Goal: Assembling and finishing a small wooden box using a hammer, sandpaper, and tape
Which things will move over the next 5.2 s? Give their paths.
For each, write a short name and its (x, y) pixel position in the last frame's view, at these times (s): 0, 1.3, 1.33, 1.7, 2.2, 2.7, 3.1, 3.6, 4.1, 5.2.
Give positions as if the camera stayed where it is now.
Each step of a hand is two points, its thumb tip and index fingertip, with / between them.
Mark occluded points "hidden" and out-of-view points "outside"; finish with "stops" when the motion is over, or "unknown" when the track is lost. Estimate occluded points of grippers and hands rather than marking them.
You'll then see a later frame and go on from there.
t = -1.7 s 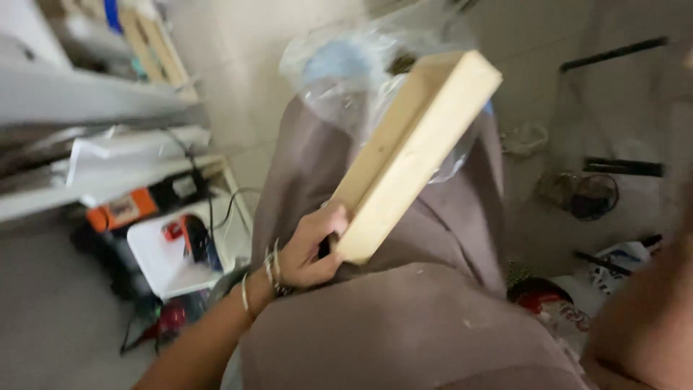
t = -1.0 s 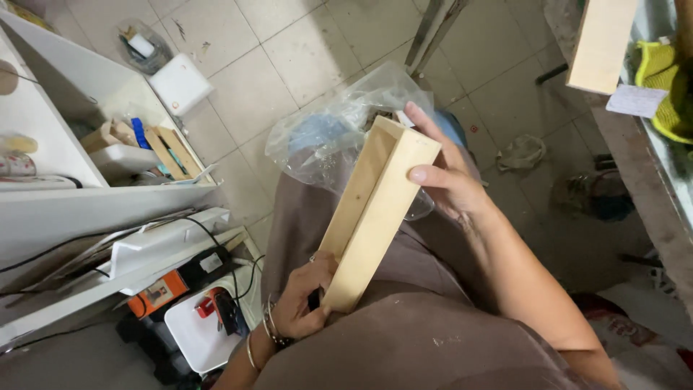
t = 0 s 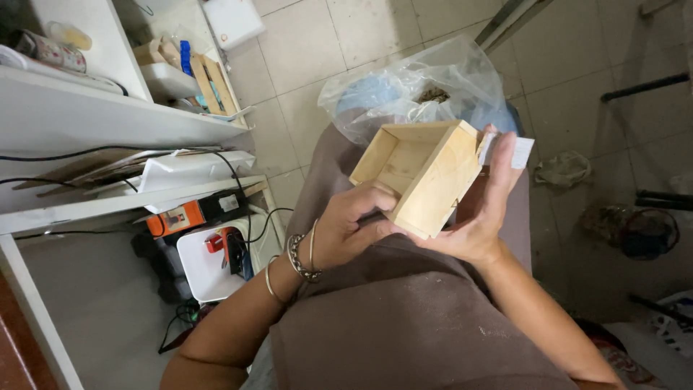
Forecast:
small open wooden box: (419, 175) (401, 135) (401, 134) (400, 131) (375, 128) (375, 135) (369, 139) (369, 142) (376, 132) (395, 128)
small folded piece of sandpaper: (511, 152) (449, 173) (445, 175) (438, 168) (413, 170) (409, 180) (408, 189) (410, 182) (424, 184) (430, 157)
left hand: (398, 223)/(395, 216) (389, 170)/(379, 170) (389, 169)/(380, 169) (391, 168)/(381, 170) (389, 175)/(379, 178) (391, 182)/(377, 187) (385, 185)/(375, 188) (385, 187)/(376, 189) (373, 162)/(366, 169) (400, 158)/(385, 160)
right hand: (401, 233)/(510, 147) (445, 184)/(469, 156) (443, 187)/(455, 167) (432, 167)/(438, 170) (418, 172)/(416, 178) (414, 183)/(412, 182) (415, 192)/(413, 190) (415, 187)/(420, 186) (415, 184)/(414, 185) (425, 159)/(425, 160)

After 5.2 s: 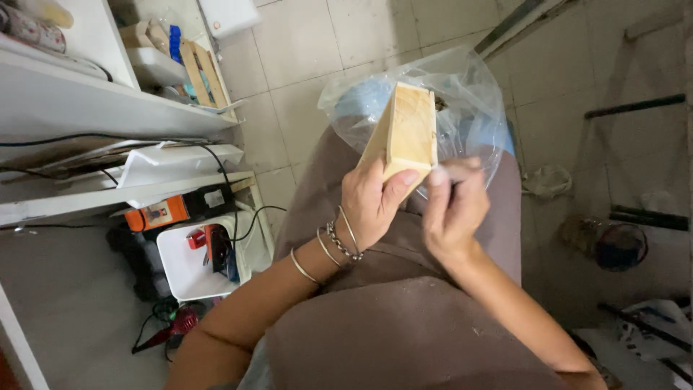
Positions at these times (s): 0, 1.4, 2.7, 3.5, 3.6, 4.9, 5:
small open wooden box: (405, 136) (375, 147) (375, 176) (380, 176) (379, 176) (386, 177) (386, 176)
small folded piece of sandpaper: (440, 169) (423, 200) (424, 124) (437, 120) (439, 119) (397, 205) (399, 204)
left hand: (409, 168)/(392, 168) (345, 160)/(364, 159) (393, 135)/(386, 147) (401, 142)/(380, 155) (401, 142)/(382, 155) stops
right hand: (435, 171)/(433, 172) (424, 197)/(422, 197) (418, 120)/(435, 131) (432, 123)/(447, 134) (432, 123)/(441, 138) (401, 198)/(404, 214) (404, 199)/(411, 213)

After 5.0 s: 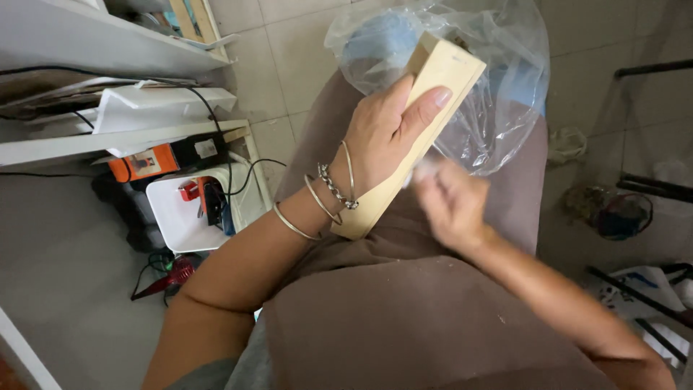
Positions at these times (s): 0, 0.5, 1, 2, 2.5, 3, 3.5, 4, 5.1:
small open wooden box: (413, 138) (414, 140) (405, 122) (402, 121) (428, 142) (407, 132) (404, 153) stops
small folded piece of sandpaper: (420, 170) (475, 101) (579, 38) (520, 104) (516, 94) (494, 126) (462, 139) (457, 141) (428, 168)
left hand: (443, 98)/(414, 115) (442, 107)/(416, 125) (389, 89)/(383, 114) (269, 32)/(328, 80) (365, 147)/(354, 158) (338, 163)/(334, 200) (335, 168)/(331, 205) (338, 172)/(334, 206) (345, 176)/(344, 207)
right hand: (427, 165)/(433, 181) (469, 111)/(460, 135) (573, 44)/(560, 74) (525, 108)/(514, 122) (521, 102)/(535, 114) (492, 127)/(494, 125) (474, 132)/(462, 135) (468, 130)/(457, 141) (435, 173)/(430, 169)

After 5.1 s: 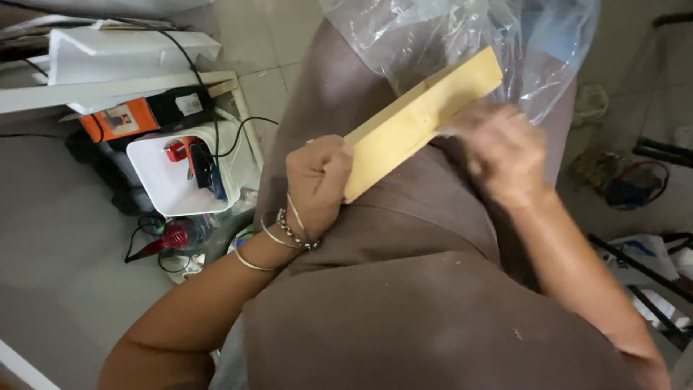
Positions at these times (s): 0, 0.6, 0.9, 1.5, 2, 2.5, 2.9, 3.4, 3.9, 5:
small open wooden box: (417, 122) (423, 125) (419, 127) (419, 133) (422, 135) (422, 137) (422, 136) (421, 135) (421, 136) (435, 142)
small folded piece of sandpaper: (444, 133) (387, 185) (395, 187) (390, 193) (376, 206) (393, 206) (403, 193) (396, 203) (396, 193) (600, 116)
left hand: (345, 143)/(343, 179) (353, 141)/(347, 176) (367, 151)/(353, 182) (364, 153)/(351, 185) (368, 155)/(353, 182) (378, 162)/(358, 191) (370, 156)/(353, 187) (380, 161)/(362, 190) (368, 154)/(354, 184) (414, 175)/(384, 178)
right hand: (452, 140)/(445, 134) (404, 181)/(392, 182) (412, 181)/(406, 183) (405, 186)/(397, 188) (390, 197)/(386, 203) (416, 200)/(409, 200) (423, 188)/(418, 193) (419, 191)/(407, 196) (415, 182)/(403, 186) (607, 124)/(606, 124)

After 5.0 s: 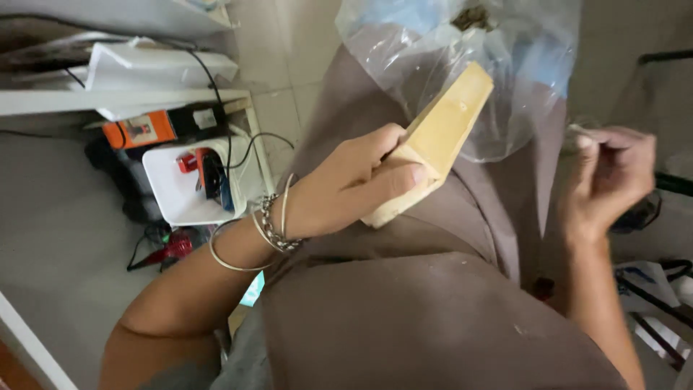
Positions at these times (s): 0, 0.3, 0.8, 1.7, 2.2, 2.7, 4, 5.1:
small open wooden box: (435, 141) (466, 149) (486, 153) (538, 163) (479, 238) (496, 194) (415, 254) (406, 266)
small folded piece of sandpaper: (580, 131) (556, 151) (520, 199) (594, 215) hidden hidden (520, 146) hidden
left hand: (416, 167)/(390, 174) (474, 169)/(433, 172) (517, 165)/(481, 169) (586, 179)/(568, 205) (616, 196)/(675, 113) (553, 103)/(557, 142) (505, 147)/(474, 114) (463, 144)/(449, 126)
right hand: (586, 137)/(586, 139) (562, 156)/(568, 158) (517, 202)/(512, 200) (518, 225)/(595, 203) (667, 252)/(627, 176) outside/(642, 93) (523, 146)/(513, 146) (449, 148)/(462, 172)

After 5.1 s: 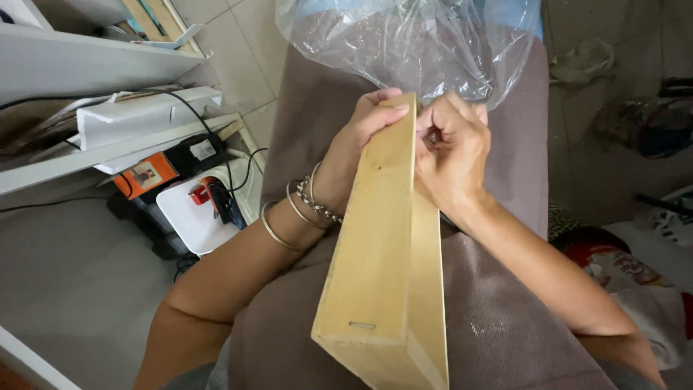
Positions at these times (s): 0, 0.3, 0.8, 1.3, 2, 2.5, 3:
left hand: (405, 106)/(397, 92) (394, 109)/(388, 95) (392, 113)/(389, 97) (390, 113)/(392, 96) (398, 111)/(400, 91) stops
right hand: (398, 114)/(421, 136) (394, 144)/(419, 152) (393, 152)/(415, 160) (405, 131)/(429, 137) (411, 134)/(425, 142) (414, 119)/(424, 130) (410, 126)/(420, 137)

